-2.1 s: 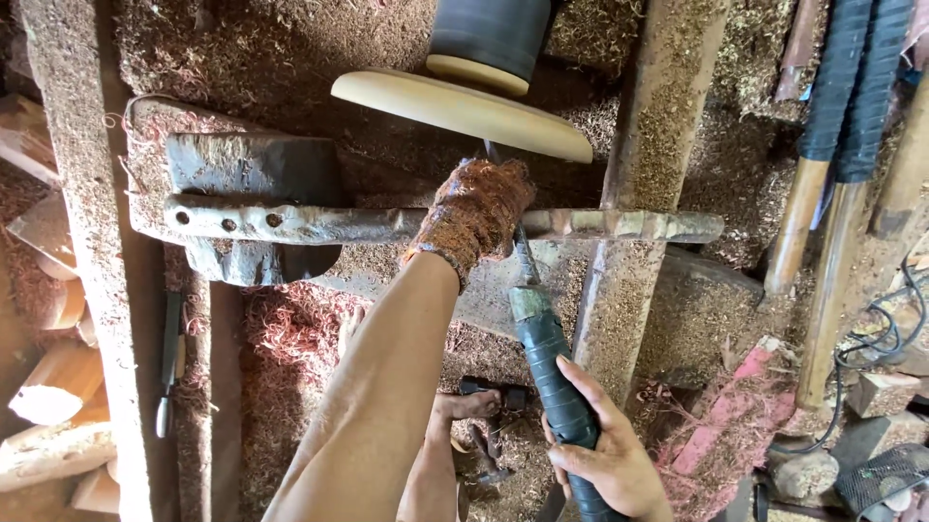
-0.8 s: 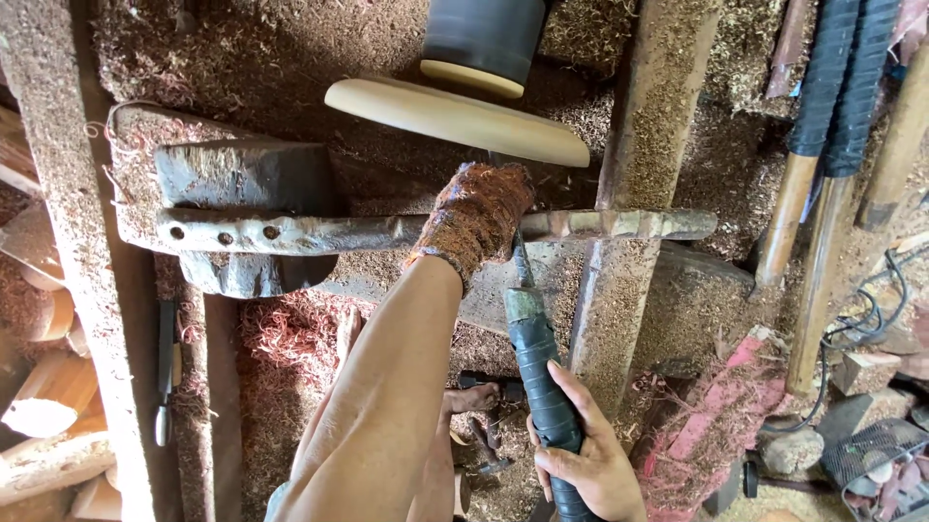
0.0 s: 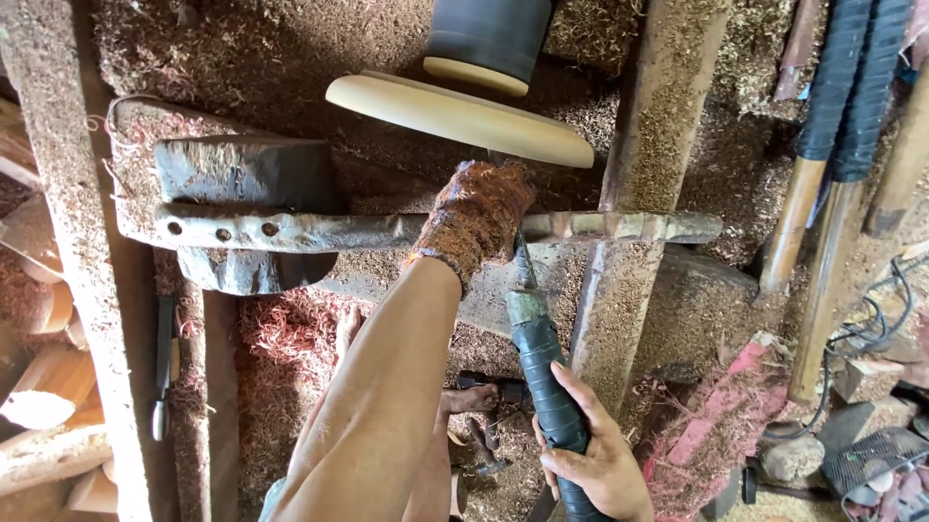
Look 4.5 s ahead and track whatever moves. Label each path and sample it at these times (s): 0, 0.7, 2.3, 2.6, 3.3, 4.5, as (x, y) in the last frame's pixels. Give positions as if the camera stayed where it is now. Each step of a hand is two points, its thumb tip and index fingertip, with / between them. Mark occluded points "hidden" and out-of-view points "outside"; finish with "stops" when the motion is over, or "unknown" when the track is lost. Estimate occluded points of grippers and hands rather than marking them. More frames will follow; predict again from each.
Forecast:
woodturning chisel with black taped handle: (530, 315) (532, 313) (502, 298) (494, 296) (510, 321) (494, 322)
left hand: (488, 251)/(488, 249) (492, 250)/(492, 249) (536, 182)/(531, 191) (540, 184)/(535, 194) (473, 167)/(492, 167) (473, 170)/(477, 162)
right hand: (541, 453)/(555, 367) (552, 450)/(560, 366) (467, 441)/(516, 363) (446, 428)/(505, 361) (518, 477)/(544, 374) (493, 471)/(525, 382)

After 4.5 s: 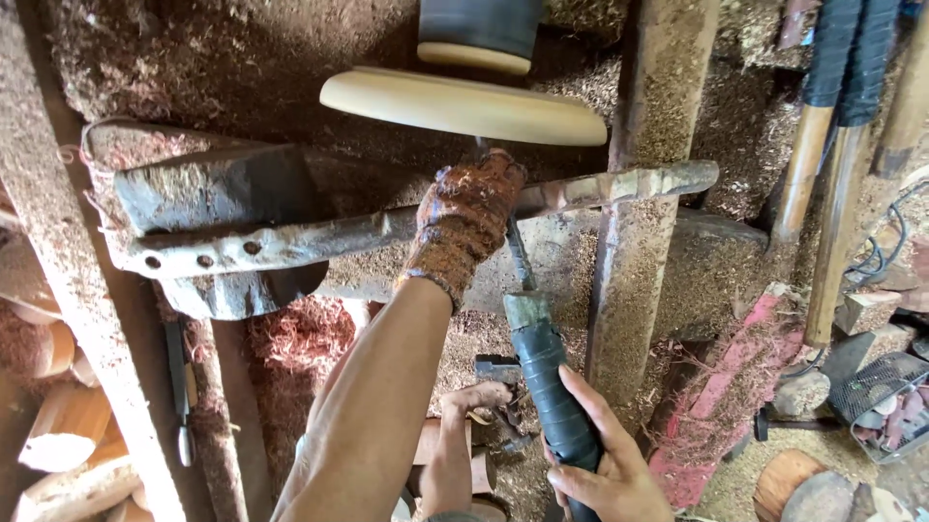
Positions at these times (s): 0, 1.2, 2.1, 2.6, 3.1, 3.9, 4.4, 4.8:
woodturning chisel with black taped handle: (530, 316) (540, 311) (532, 313) (518, 319) (567, 304) (567, 301) (554, 306) (553, 307)
left hand: (488, 158)/(494, 150) (495, 192)/(511, 180) (495, 203)/(512, 159) (504, 181)/(503, 153) (505, 199)/(525, 172) (504, 190)/(520, 165) (505, 191)/(522, 169) (506, 195)/(524, 174)
right hand: (548, 467)/(565, 371) (572, 459)/(575, 365) (555, 464)/(567, 372) (523, 470)/(553, 379) (615, 449)/(603, 350) (618, 439)/(612, 350) (594, 448)/(595, 360) (586, 455)/(587, 357)

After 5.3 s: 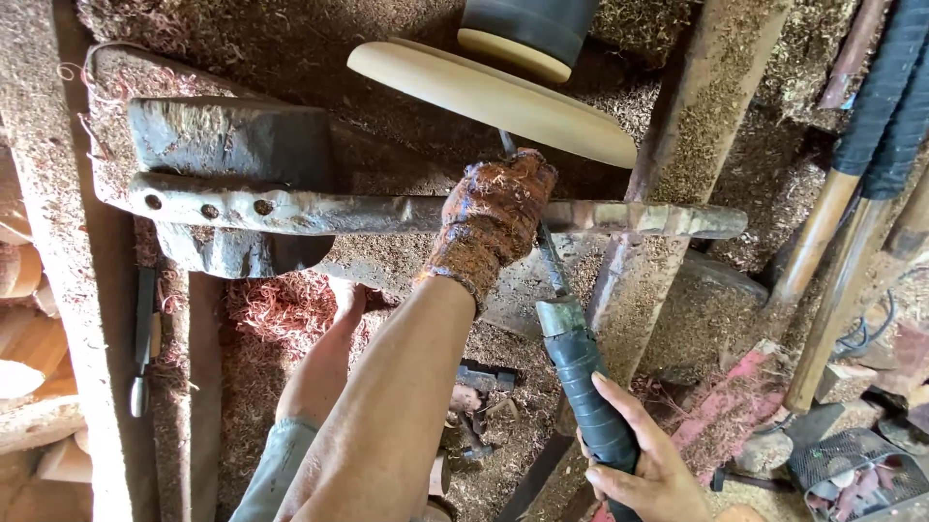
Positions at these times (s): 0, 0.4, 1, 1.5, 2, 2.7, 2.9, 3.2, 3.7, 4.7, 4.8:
woodturning chisel with black taped handle: (562, 323) (564, 323) (550, 326) (537, 324) (557, 322) (549, 329) (556, 318) (556, 317) (556, 320) (541, 326) (538, 325)
right hand: (593, 472)/(597, 382) (591, 470)/(599, 382) (567, 476)/(580, 387) (538, 481)/(563, 389) (581, 470)/(588, 385) (572, 476)/(585, 387) (580, 467)/(584, 377) (588, 467)/(590, 379) (585, 473)/(594, 383) (549, 482)/(569, 393) (540, 484)/(564, 393)

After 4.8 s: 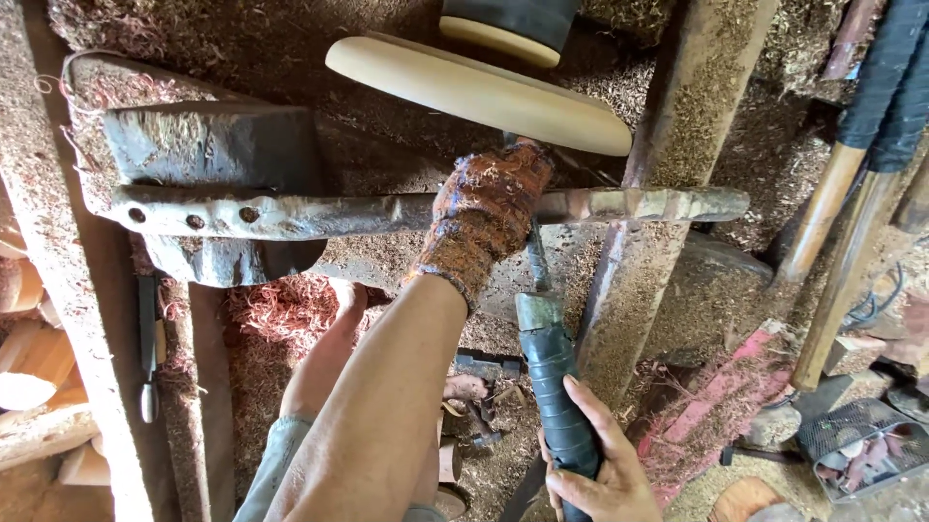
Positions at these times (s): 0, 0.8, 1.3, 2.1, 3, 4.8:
woodturning chisel with black taped handle: (540, 316) (555, 311) (551, 314) (558, 309) (542, 311) (543, 304)
right hand: (549, 476)/(569, 384) (581, 461)/(588, 375) (581, 469)/(590, 378) (589, 458)/(595, 370) (555, 471)/(572, 379) (558, 462)/(573, 374)

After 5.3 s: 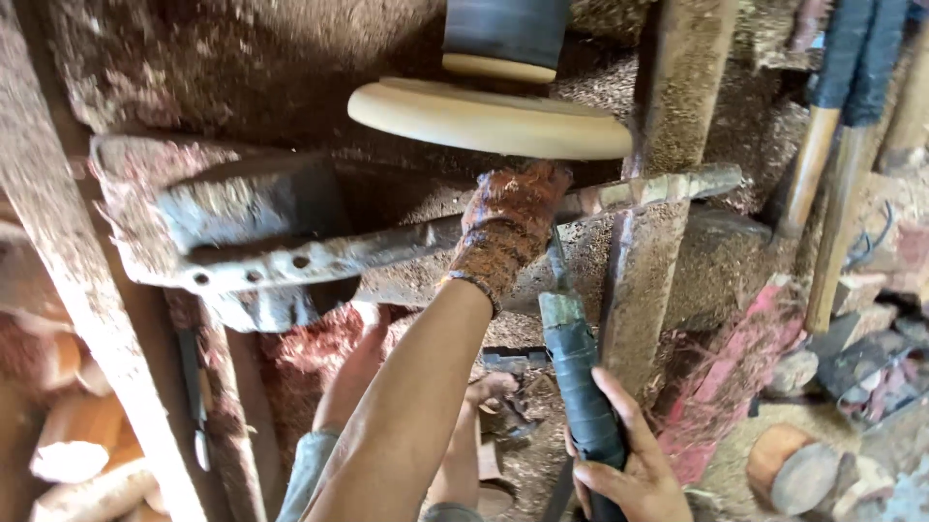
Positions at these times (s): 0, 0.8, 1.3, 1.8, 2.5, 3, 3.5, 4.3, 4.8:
woodturning chisel with black taped handle: (562, 316) (548, 317) (550, 311) (564, 308) (573, 303) (575, 301) (577, 299) (566, 303) (556, 301)
left hand: (538, 200)/(552, 183) (520, 181)/(547, 159) (530, 190)/(545, 181) (526, 181)/(542, 170) (529, 210)/(546, 180) (528, 206)/(543, 196) (523, 211)/(542, 195) (532, 199)/(547, 187) (525, 167)/(554, 171)
right hand: (576, 473)/(602, 375) (546, 462)/(581, 362) (556, 453)/(584, 358) (586, 444)/(602, 348) (611, 432)/(615, 337) (617, 428)/(619, 334) (618, 426)/(618, 335) (599, 442)/(608, 347) (571, 443)/(593, 349)

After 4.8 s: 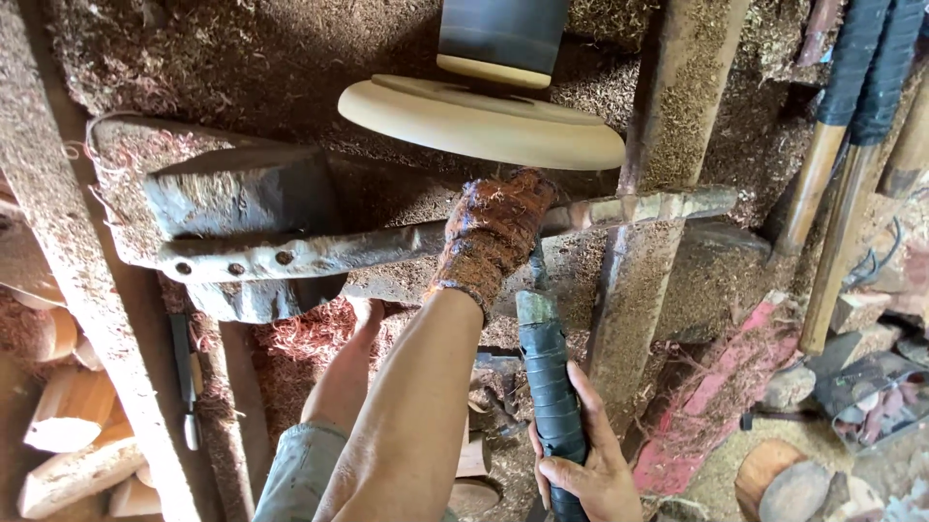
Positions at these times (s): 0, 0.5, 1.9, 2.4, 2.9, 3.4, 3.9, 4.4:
woodturning chisel with black taped handle: (537, 315) (526, 311) (553, 310) (559, 308) (559, 309) (553, 312) (541, 310) (527, 309)
left hand: (515, 176)/(543, 182) (517, 179)/(562, 187) (503, 170)/(507, 149) (502, 165)/(507, 161) (499, 163)/(504, 160) (501, 167)/(509, 162) (505, 176)/(514, 168) (523, 170)/(513, 173)
right hand: (540, 459)/(572, 365) (509, 458)/(553, 371) (576, 445)/(588, 354) (595, 437)/(598, 347) (594, 438)/(598, 348) (585, 450)/(591, 356) (553, 457)/(575, 363) (527, 461)/(559, 370)

